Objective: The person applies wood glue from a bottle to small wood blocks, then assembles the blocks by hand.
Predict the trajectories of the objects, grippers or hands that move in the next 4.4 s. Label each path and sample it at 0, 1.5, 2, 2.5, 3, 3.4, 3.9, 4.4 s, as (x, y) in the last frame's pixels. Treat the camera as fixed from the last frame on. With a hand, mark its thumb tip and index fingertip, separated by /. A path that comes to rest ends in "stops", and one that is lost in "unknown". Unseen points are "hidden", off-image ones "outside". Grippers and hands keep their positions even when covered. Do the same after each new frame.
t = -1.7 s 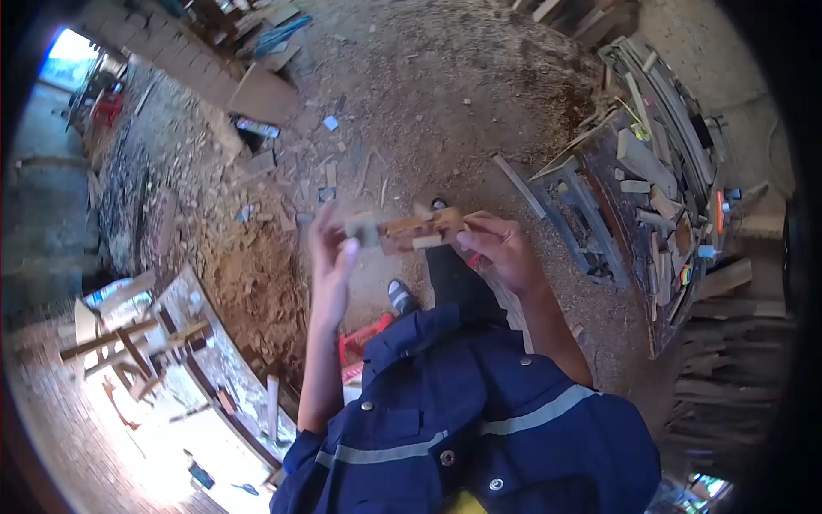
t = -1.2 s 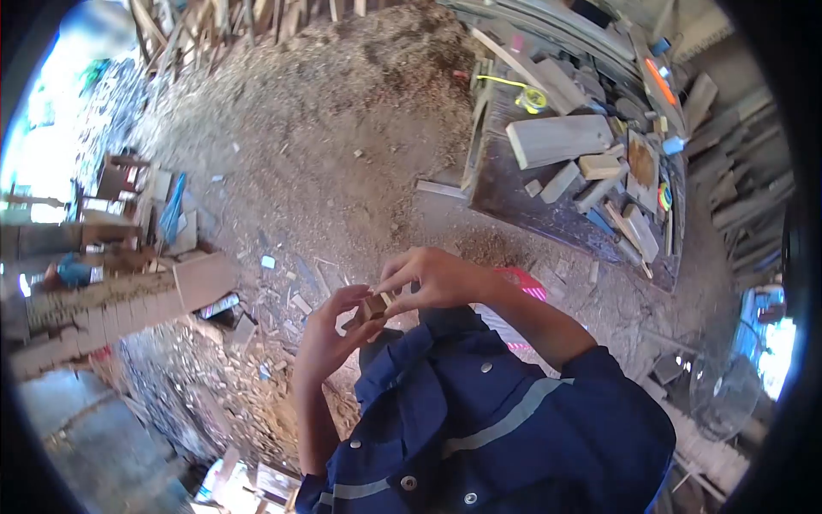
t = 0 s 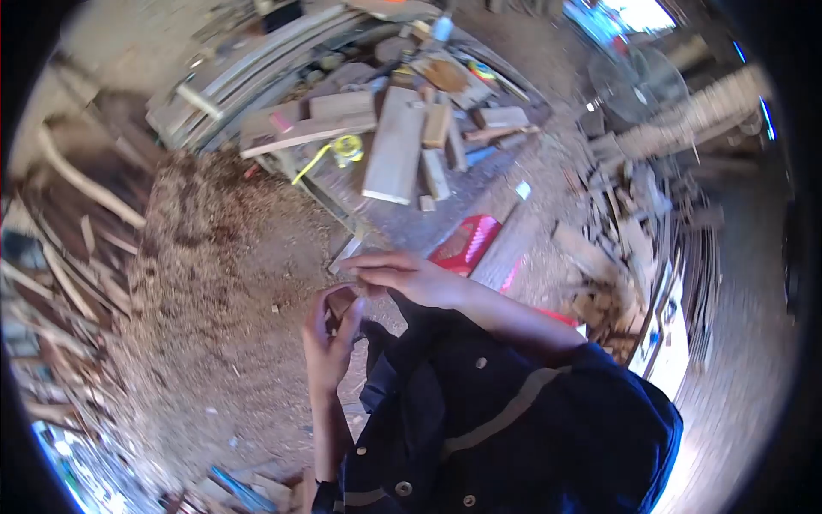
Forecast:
carved brown wooden assembly: (340, 306) (521, 255) (518, 267) (522, 278) (516, 264) (512, 251) (511, 251) (502, 241)
small pale wood block: hidden (553, 254) (553, 264) (567, 274) (558, 249) (547, 234) (542, 234) (540, 224)
left hand: (358, 304)/(350, 291) (527, 271)/(526, 254) (529, 278)/(528, 259) (538, 274)/(535, 269) (536, 241)/(540, 254) (532, 228)/(539, 241) (533, 226)/(540, 240) (516, 223)/(525, 226)
right hand: (367, 278)/(344, 267) (551, 260)/(550, 253) (553, 270)/(550, 261) (567, 279)/(565, 268) (560, 258)/(558, 243) (549, 244)/(548, 229) (545, 241)/(542, 228) (549, 230)/(543, 225)

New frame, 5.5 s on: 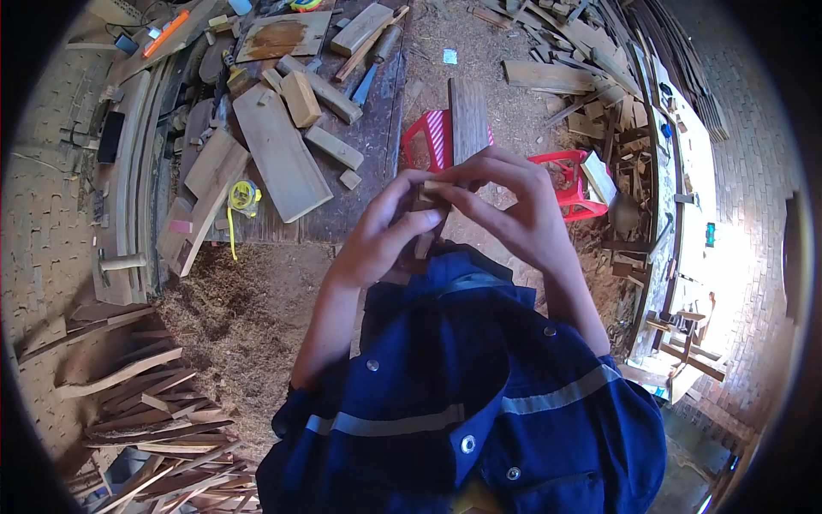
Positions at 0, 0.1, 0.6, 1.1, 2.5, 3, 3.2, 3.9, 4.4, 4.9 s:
carved brown wooden assembly: (419, 238) (411, 251) (411, 262) (410, 264) (229, 255) (200, 125) (190, 117) (157, 190) (159, 319) (187, 342)
small pale wood block: (434, 188) (436, 200) (438, 221) (434, 235) (239, 239) (206, 120) (192, 116) (157, 174) (151, 301) (161, 345)
white plastic glue bottle: (240, 5) (240, 5) (240, 5) (240, 5) (240, 5) (240, 5) (239, 2) outside (218, 119) (270, 259)
left hand: (434, 213)/(440, 180) (426, 219)/(443, 191) (412, 212)/(446, 203) (419, 253)/(437, 213) (256, 254)/(222, 223) (224, 119)/(194, 119) (206, 107)/(183, 120) (180, 168)/(132, 185) (181, 291)/(130, 302) (192, 337)/(138, 354)
right hand: (452, 198)/(449, 179) (459, 207)/(452, 191) (459, 218)/(440, 213) (453, 239)/(432, 221) (277, 50)/(267, 49) (246, 8)/outside (236, 10)/outside outside (211, 141)/(199, 104) (266, 292)/(220, 249)

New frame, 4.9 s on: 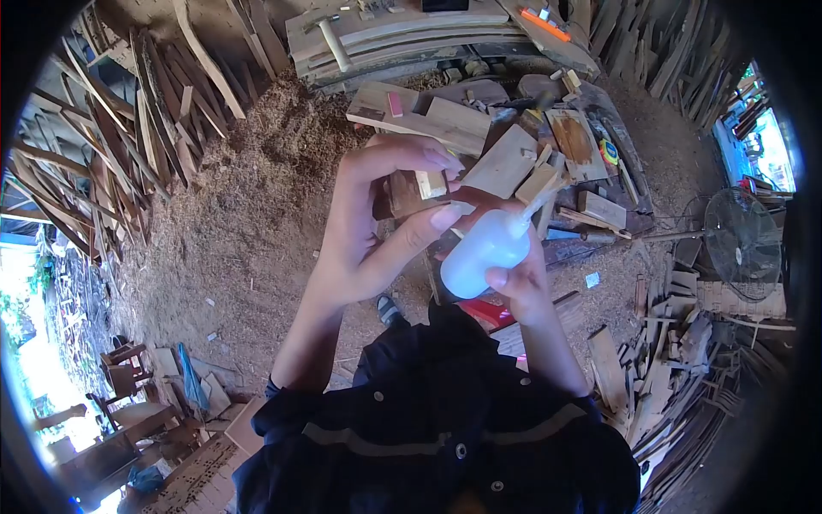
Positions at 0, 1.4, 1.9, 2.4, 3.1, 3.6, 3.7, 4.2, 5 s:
carved brown wooden assembly: (412, 197) (433, 158) (444, 156) (433, 169) (456, 170) (464, 164) (461, 165) (449, 161) (399, 138)
small pale wood block: (430, 182) (444, 127) (457, 123) (448, 146) (478, 151) (485, 141) (481, 141) (468, 136) (408, 104)
white plastic glue bottle: (485, 253) (508, 223) (511, 222) (509, 235) (523, 239) (530, 236) (529, 235) (521, 234) (515, 203)
left hand: (441, 215)/(416, 155) (432, 202)/(399, 106) (431, 203)/(397, 116) (442, 188)/(421, 120) (456, 221)/(422, 110) (436, 221)/(408, 132) (436, 219)/(405, 127) (426, 211)/(402, 123) (366, 180)/(352, 154)
right hand: (488, 271)/(477, 204) (532, 235)/(483, 177) (541, 229)/(488, 176) (536, 242)/(479, 195) (553, 247)/(496, 193) (561, 242)/(499, 185) (561, 241)/(497, 191) (553, 241)/(488, 189) (519, 214)/(487, 151)

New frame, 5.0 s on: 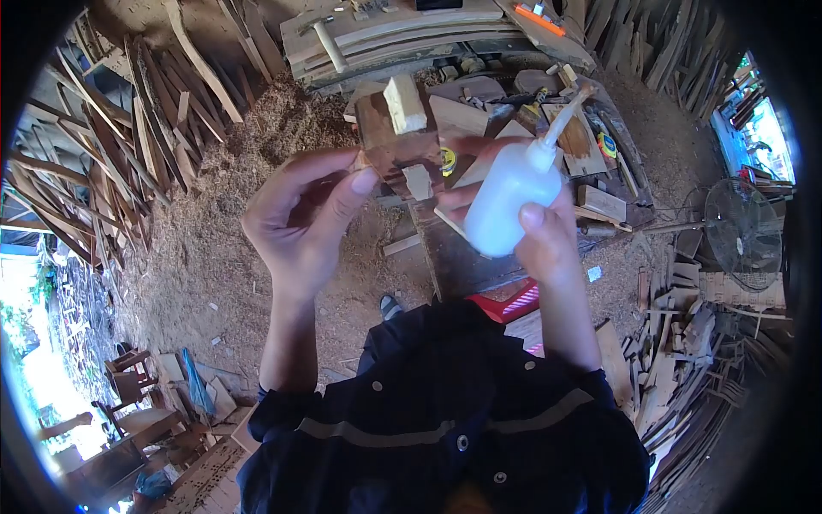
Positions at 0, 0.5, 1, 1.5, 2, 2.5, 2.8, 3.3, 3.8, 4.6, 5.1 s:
carved brown wooden assembly: (397, 137) (374, 153) (366, 160) (362, 163) (360, 163) (358, 168) (356, 171) (359, 176) (358, 177) (353, 173) (351, 168)
small pale wood block: (405, 104) (381, 116) (372, 123) (368, 127) (365, 127) (362, 132) (361, 134) (363, 141) (360, 145) (354, 140) (353, 136)
white plastic glue bottle: (514, 199) (570, 110) (569, 92) (561, 91) (562, 88) (571, 84) (575, 88) (583, 97) (591, 98) (567, 121) (547, 140)
left hand: (366, 180)/(350, 155) (339, 194)/(325, 164) (332, 201)/(316, 172) (331, 206)/(315, 178) (328, 204)/(313, 179) unknown
right hand: (518, 210)/(485, 148) (543, 142)/(566, 58) (564, 113)/(544, 39) (566, 111)/(534, 33) (541, 90)/(535, 23) (555, 91)/(555, 28) (564, 99)/(563, 35) (578, 109)/(574, 42) (579, 118)/(571, 45) (579, 138)/(550, 58) (540, 171)/(534, 90)

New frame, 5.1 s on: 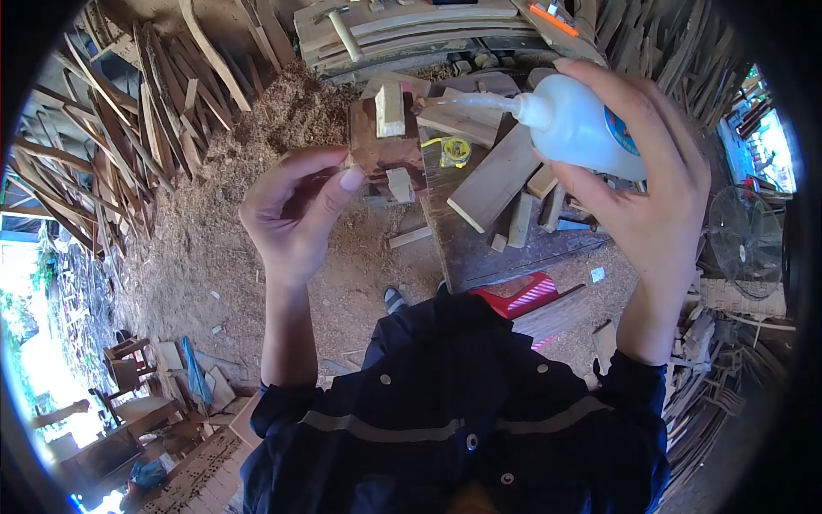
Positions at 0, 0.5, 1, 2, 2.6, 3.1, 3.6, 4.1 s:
carved brown wooden assembly: (385, 143) (396, 156) (401, 160) (394, 161) (395, 160) (395, 162) (395, 179) (372, 201)
small pale wood block: (389, 111) (408, 128) (412, 137) (408, 140) (408, 138) (407, 138) (414, 154) (393, 176)
white plastic glue bottle: (583, 125) (549, 125) (490, 96) (456, 102) (455, 99) (457, 99) (498, 78) (545, 95)
left hand: (352, 180)/(337, 154) (358, 184)/(349, 160) (364, 183)/(357, 162) (361, 183)/(356, 162) (361, 181)/(357, 159) (361, 182)/(356, 160) (358, 194)/(354, 175) (335, 214)/(337, 190)
right hand: (573, 154)/(575, 76) (512, 169)/(519, 77) (442, 164)/(443, 70) (421, 163)/(421, 79) (416, 163)/(416, 77) (420, 162)/(419, 80) (440, 142)/(451, 50) (523, 112)/(513, 36)

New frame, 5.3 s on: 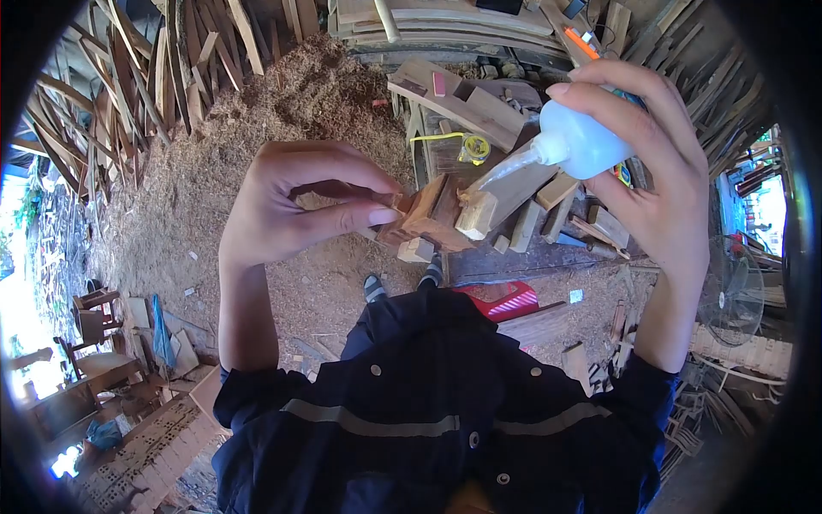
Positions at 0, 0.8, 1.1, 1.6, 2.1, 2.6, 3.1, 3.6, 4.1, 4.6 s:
carved brown wooden assembly: (429, 216) (436, 218) (435, 216) (435, 206) (442, 180) (444, 175) (447, 173) (465, 179) (490, 187) (535, 142)
small pale wood block: (477, 215) (482, 218) (481, 214) (480, 203) (485, 175) (485, 169) (484, 161) (491, 167) (507, 181) (535, 139)
white plastic glue bottle: (586, 135) (607, 131) (608, 130) (595, 135) (594, 141) (594, 141) (566, 166) (562, 200) (625, 242) (642, 139)
left hand: (380, 223)/(385, 188) (384, 223)/(391, 190) (385, 222)/(392, 189) (384, 215)/(392, 179) (394, 188)/(399, 162) (394, 188)/(400, 160) (400, 181)/(403, 154) (420, 178)/(424, 159) (459, 182)/(464, 166) (532, 140)/(519, 125)
right hand: (591, 156)/(568, 97) (598, 155)/(573, 98) (602, 152)/(578, 96) (597, 157)/(573, 95) (599, 167)/(584, 104) (603, 166)/(588, 103) (553, 200)/(563, 133) (544, 222)/(562, 175) (617, 244)/(634, 227) (639, 137)/(646, 138)

